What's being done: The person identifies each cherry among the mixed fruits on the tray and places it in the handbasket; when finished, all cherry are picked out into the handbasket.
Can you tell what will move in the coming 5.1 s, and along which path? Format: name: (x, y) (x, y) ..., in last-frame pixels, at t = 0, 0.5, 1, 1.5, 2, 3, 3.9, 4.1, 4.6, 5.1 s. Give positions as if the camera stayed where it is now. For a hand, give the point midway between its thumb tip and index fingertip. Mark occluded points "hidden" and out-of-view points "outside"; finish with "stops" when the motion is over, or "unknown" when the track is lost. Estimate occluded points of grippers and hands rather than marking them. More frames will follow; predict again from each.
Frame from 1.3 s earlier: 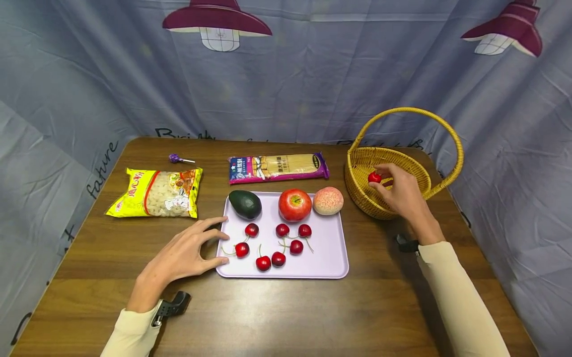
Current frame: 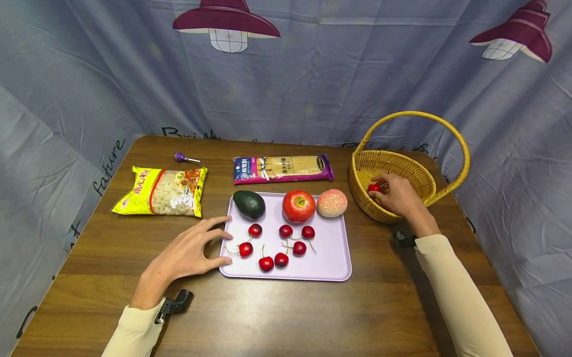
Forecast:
red cherry: (307, 232) (307, 232) (307, 232) (307, 232) (307, 232) (314, 236) (336, 211) (345, 204) (361, 194) (374, 188)
right hand: (377, 188) (380, 186) (378, 186) (349, 211) (322, 233) (317, 242) (341, 216) (352, 209) (368, 197) (381, 189)

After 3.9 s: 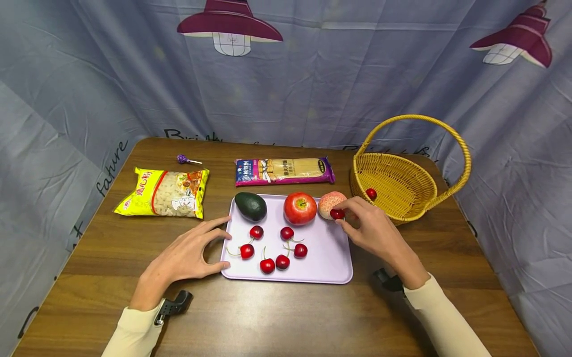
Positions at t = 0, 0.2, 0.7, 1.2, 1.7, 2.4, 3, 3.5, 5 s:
red cherry: (337, 213) (347, 206) (363, 196) (376, 190) (380, 190) (377, 186) stops
right hand: (343, 219) (353, 211) (370, 199) (382, 192) (386, 191) (384, 186) (381, 185) (381, 184) (337, 213)

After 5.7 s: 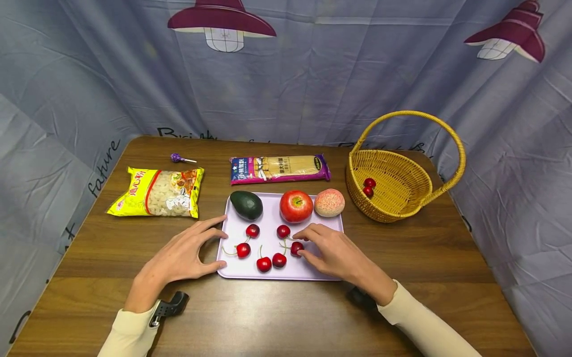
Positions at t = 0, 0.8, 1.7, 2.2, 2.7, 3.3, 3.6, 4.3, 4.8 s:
red cherry: (297, 249) (299, 251) (312, 244) (328, 230) (352, 212) (376, 189) (379, 187) (377, 185) (374, 185)
right hand: (303, 249) (302, 256) (316, 249) (332, 235) (358, 217) (382, 192) (387, 189) (383, 186) (382, 186)

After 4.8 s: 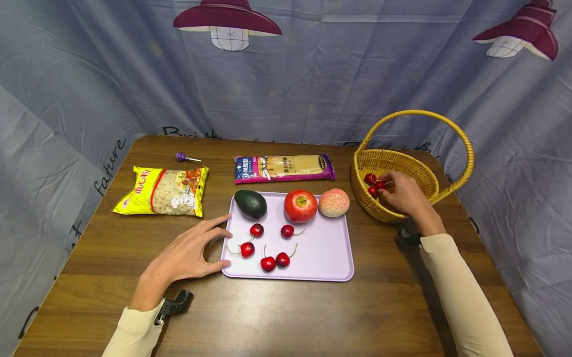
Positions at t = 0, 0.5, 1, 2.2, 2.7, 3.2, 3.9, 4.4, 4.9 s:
red cherry: (287, 231) (287, 231) (287, 231) (287, 231) (286, 232) (287, 240) (300, 227) (327, 209) (360, 191)
right hand: (387, 186) (391, 181) (370, 184) (298, 233) (290, 242) (290, 246) (305, 233) (332, 213) (367, 194)

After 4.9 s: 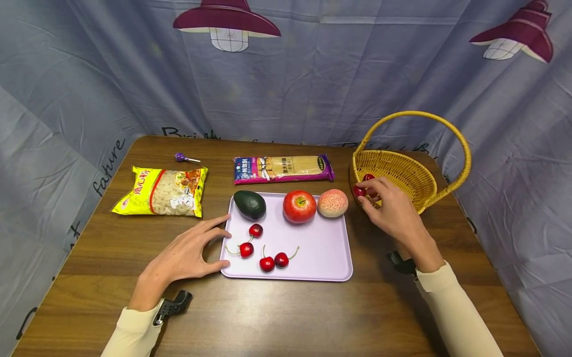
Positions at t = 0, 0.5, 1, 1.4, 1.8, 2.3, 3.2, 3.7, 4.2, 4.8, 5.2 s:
red cherry: (359, 191) (378, 190) (383, 192) (382, 191) (380, 190) (383, 187) stops
dark red cherry: (282, 260) (282, 260) (282, 260) (282, 260) (282, 260) (282, 260) (282, 260) (282, 260) (282, 261) (296, 247) (324, 218)
right hand: (366, 194) (384, 191) (390, 191) (389, 190) (386, 190) (386, 187) (325, 226) (295, 256) (283, 266) (298, 252) (326, 224)

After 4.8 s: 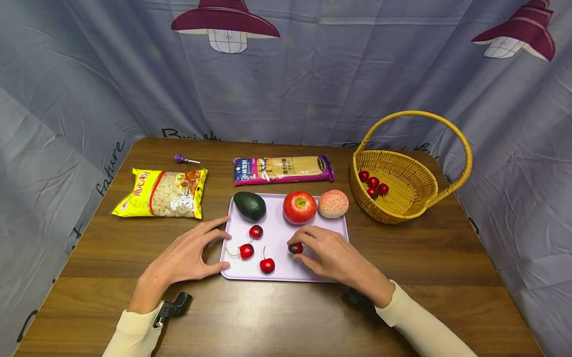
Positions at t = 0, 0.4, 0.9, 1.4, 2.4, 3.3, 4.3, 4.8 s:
dark red cherry: (296, 248) (324, 219) (362, 193) (376, 189) (384, 190) hidden (381, 193) (381, 193)
right hand: (298, 254) (326, 225) (364, 196) (380, 188) (386, 191) (380, 187) (304, 232) (279, 260)

